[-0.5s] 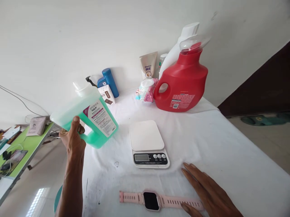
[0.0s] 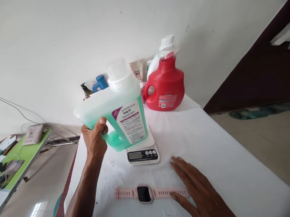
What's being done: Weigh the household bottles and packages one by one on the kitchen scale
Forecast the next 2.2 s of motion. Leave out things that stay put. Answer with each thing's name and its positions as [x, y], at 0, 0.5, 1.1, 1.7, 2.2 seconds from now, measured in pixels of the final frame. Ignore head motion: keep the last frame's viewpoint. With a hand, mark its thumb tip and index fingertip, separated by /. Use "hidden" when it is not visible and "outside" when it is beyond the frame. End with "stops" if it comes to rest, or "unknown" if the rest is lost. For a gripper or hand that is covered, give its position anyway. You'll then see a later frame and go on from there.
large translucent jug of green liquid: [118, 113] [133, 114] stops
left hand: [105, 114]/[99, 129] [122, 120]/[118, 130] [113, 138]/[113, 141] [116, 141]/[114, 141] [107, 135]/[111, 137]

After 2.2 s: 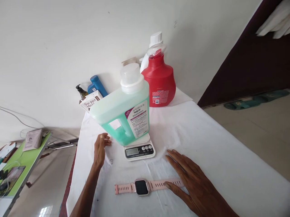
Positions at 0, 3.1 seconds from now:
white Super Meal box: [91, 101] [97, 117]
left hand: [103, 134]/[108, 137] [91, 125]/[83, 119]

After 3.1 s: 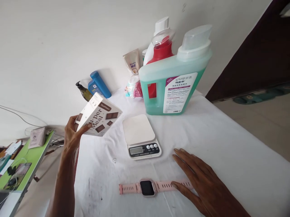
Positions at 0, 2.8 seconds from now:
white Super Meal box: [98, 116] [133, 121]
left hand: [92, 124]/[84, 117] [100, 149]/[101, 136]

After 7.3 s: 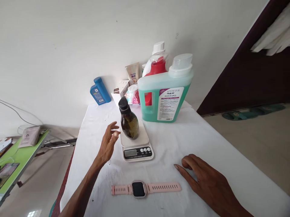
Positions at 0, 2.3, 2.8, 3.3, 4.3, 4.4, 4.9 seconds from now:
dark olive pump bottle: [129, 122] [133, 100] [129, 87] stops
blue plastic oil bottle: [100, 92] [100, 92] [103, 91] [101, 100] [131, 119] [131, 119] [130, 122]
left hand: [119, 131]/[118, 124] [135, 106]/[128, 100] [103, 95]/[97, 84] [101, 105]/[96, 101] [133, 121]/[122, 118] [134, 120]/[124, 115] [106, 142]/[97, 130]

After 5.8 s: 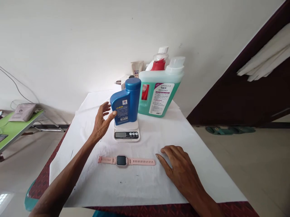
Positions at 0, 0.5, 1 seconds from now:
blue plastic oil bottle: [126, 102] [127, 103] [164, 105]
left hand: [116, 112]/[110, 103] [127, 104]/[119, 99] [163, 105]/[151, 98]
right hand: [160, 154]/[161, 156] [168, 164]/[175, 175] [169, 163]/[175, 174]

